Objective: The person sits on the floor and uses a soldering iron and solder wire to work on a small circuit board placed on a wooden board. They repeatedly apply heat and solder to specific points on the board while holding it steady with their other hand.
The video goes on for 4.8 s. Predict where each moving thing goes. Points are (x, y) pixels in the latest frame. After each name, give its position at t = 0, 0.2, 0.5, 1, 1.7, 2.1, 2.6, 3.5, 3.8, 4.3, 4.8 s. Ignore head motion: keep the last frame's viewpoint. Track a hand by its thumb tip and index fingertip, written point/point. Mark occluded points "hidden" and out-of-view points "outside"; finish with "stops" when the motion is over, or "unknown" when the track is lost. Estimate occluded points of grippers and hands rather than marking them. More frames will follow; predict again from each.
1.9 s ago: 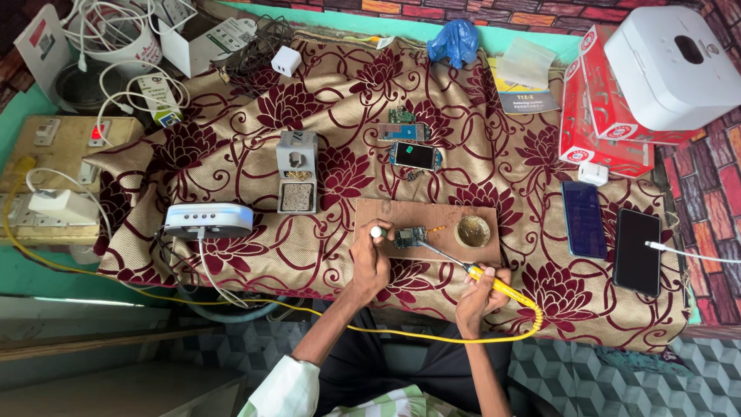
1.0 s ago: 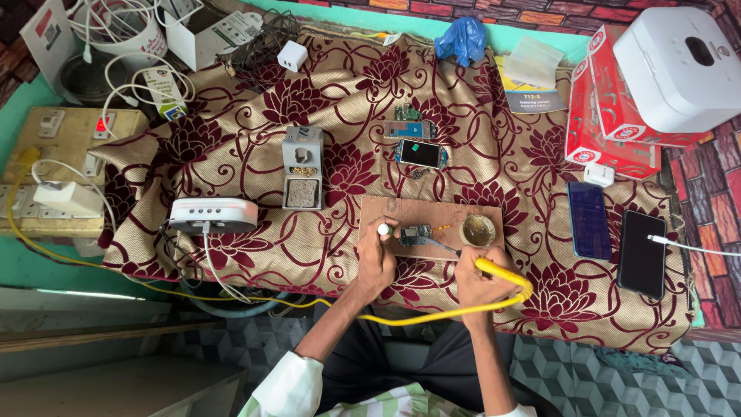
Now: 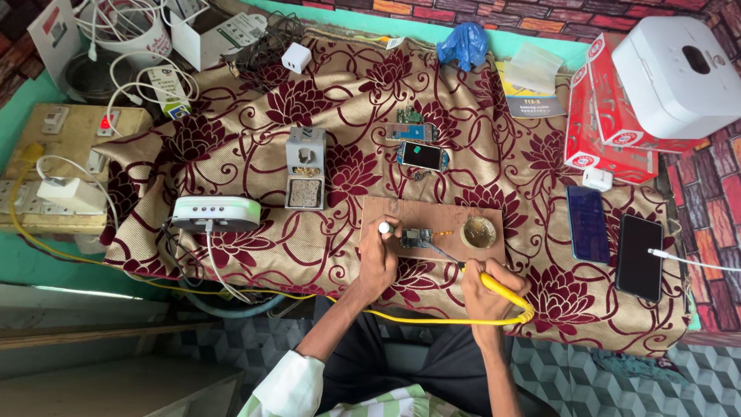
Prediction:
yellow soldering iron: (478, 275) (480, 273) (477, 278) (492, 287) (467, 296) (454, 296) (445, 295) (454, 296) (491, 288) (459, 295) (458, 288)
right hand: (477, 262)/(481, 282) (484, 263)/(490, 283) (482, 266)/(490, 279) (486, 295)/(496, 288) (463, 303)/(474, 296) (450, 304)/(460, 295) (445, 307)/(448, 292) (456, 319)/(464, 296) (485, 300)/(500, 287) (457, 296)/(467, 293) (456, 291)/(467, 286)

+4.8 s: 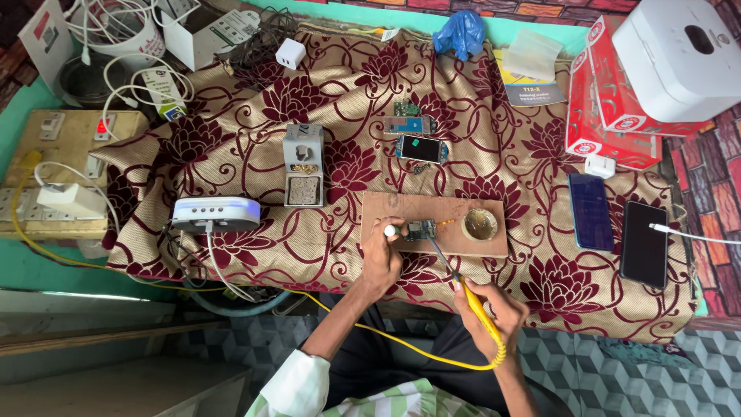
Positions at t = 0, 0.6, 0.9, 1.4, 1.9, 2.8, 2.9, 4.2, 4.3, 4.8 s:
yellow soldering iron: (462, 285) (464, 251) (457, 253) (468, 274) (485, 280) (480, 258) (482, 255) (476, 269) (477, 267) (497, 268)
green screwdriver with white cap: (393, 233) (394, 233) (395, 232) (381, 225) (392, 218) (387, 215) (385, 216) (384, 219) (385, 216) (386, 223)
left hand: (387, 245)/(400, 220) (389, 249)/(400, 217) (390, 248)/(400, 215) (379, 224)/(386, 208) (389, 216)/(399, 206) (383, 217)/(392, 210) stops
right hand: (459, 288)/(471, 282) (451, 246)/(463, 248) (443, 257)/(458, 250) (463, 271)/(471, 275) (485, 286)/(497, 275) (493, 259)/(492, 265) (498, 253)/(495, 266) (492, 262)/(493, 286) (493, 264)/(494, 285) (517, 259)/(508, 279)

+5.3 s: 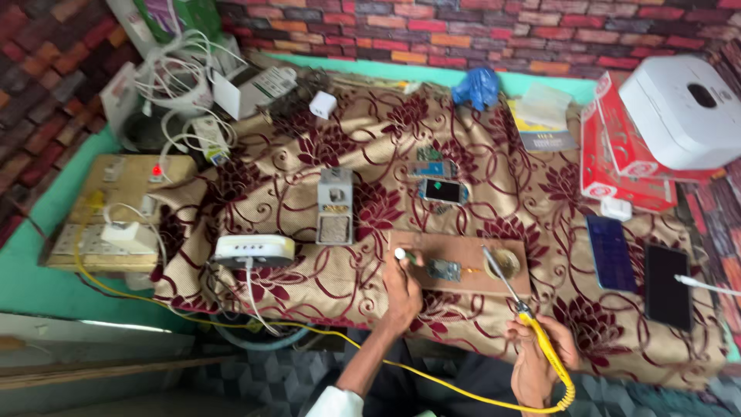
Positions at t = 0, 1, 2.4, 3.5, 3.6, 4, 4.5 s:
yellow soldering iron: (526, 316) (514, 338) (504, 302) (490, 321) stops
green screwdriver with white cap: (406, 256) (404, 255) (424, 272) (409, 268) stops
left hand: (404, 259)/(411, 250) (402, 255)/(407, 250) (418, 277)/(429, 266) (409, 267)/(413, 261) stops
right hand: (528, 336)/(542, 323) (511, 353)/(528, 337) (501, 302)/(506, 301) (486, 330)/(495, 319) (485, 330)/(491, 318) (480, 331)/(487, 319) (490, 331)/(495, 320)

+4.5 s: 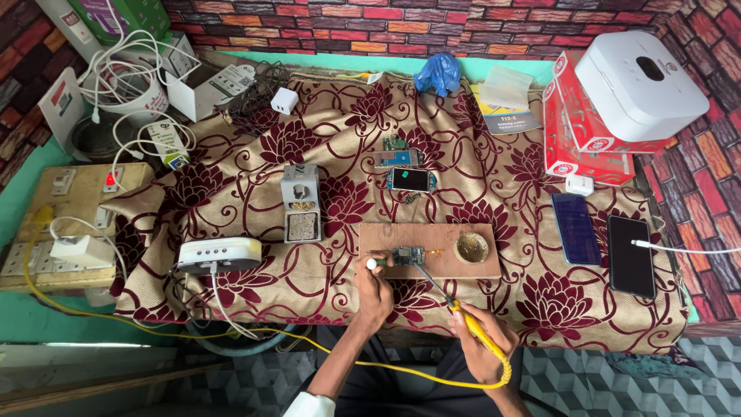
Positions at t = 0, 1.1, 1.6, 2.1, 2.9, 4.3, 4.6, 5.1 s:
yellow soldering iron: (457, 307) (439, 318) (441, 319) (444, 317) (484, 306) (486, 290) stops
left hand: (375, 265)/(382, 254) (376, 275)/(382, 260) (376, 276)/(383, 259) (377, 279)/(383, 257) (371, 266)/(378, 256) (374, 272)/(381, 260) stops
right hand: (460, 315)/(464, 304) (442, 336)/(440, 323) (443, 340)/(442, 326) (447, 335)/(443, 322) (496, 324)/(494, 301) (494, 284)/(504, 300) (490, 283)/(500, 299) (489, 283)/(498, 304)

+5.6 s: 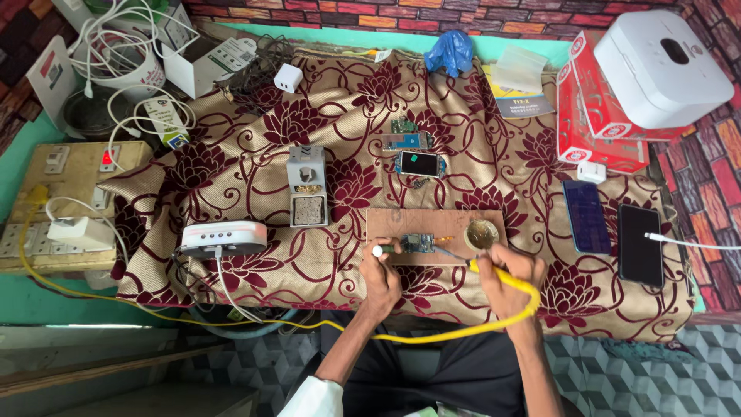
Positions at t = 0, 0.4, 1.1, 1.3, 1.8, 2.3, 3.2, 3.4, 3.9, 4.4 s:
yellow soldering iron: (480, 268) (479, 261) (472, 241) (481, 240) (478, 232) (474, 239) (469, 262) (479, 265) (485, 257) (485, 264)
green screwdriver with white cap: (382, 250) (398, 247) (393, 231) (393, 231) (393, 231) (393, 231) (393, 231) (392, 236) (386, 250) (387, 239)
left hand: (382, 249)/(387, 238) (383, 254)/(396, 241) (476, 255)/(477, 231) (495, 251)/(506, 213) (485, 238)/(485, 226) (481, 248)/(485, 232) (414, 272)/(398, 241) (384, 263)/(387, 247) (384, 248)/(378, 246) (378, 239)/(376, 234)
right hand: (484, 255)/(496, 271) (480, 252)/(493, 261) (455, 241)/(477, 226) (460, 239)/(478, 220) (461, 352)/(509, 278) (476, 354)/(547, 359) (479, 266)/(485, 264) (496, 271)/(498, 267) (511, 263)/(508, 259) (511, 270)/(506, 268)

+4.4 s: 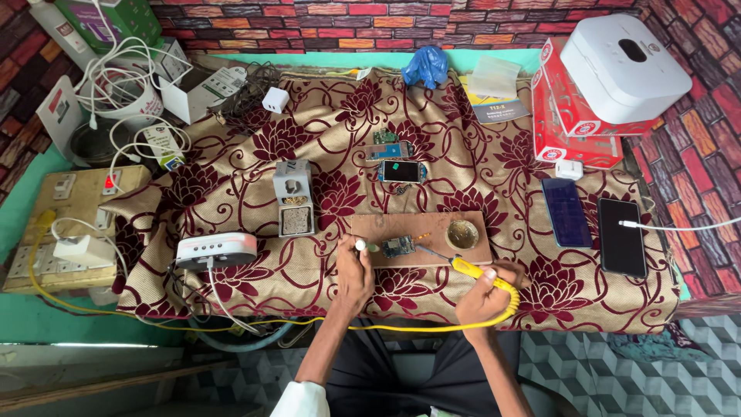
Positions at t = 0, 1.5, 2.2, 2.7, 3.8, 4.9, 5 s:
yellow soldering iron: (464, 266) (485, 262) (484, 266) (481, 268) (448, 255) (436, 237) (436, 235)
green screwdriver with white cap: (367, 247) (367, 249) (355, 249) (353, 248) (377, 264) hidden hidden
left hand: (363, 248)/(360, 243) (361, 252)/(360, 243) (353, 254)/(354, 248) (351, 253)/(354, 245) (376, 275)/(376, 268) (438, 241)/(442, 231) (438, 239)/(439, 230)
right hand: (489, 270)/(485, 269) (533, 267)/(513, 268) (530, 269)/(511, 270) (528, 267)/(508, 270) (465, 250)/(466, 250) (437, 279)/(489, 217) (452, 271)/(544, 224)

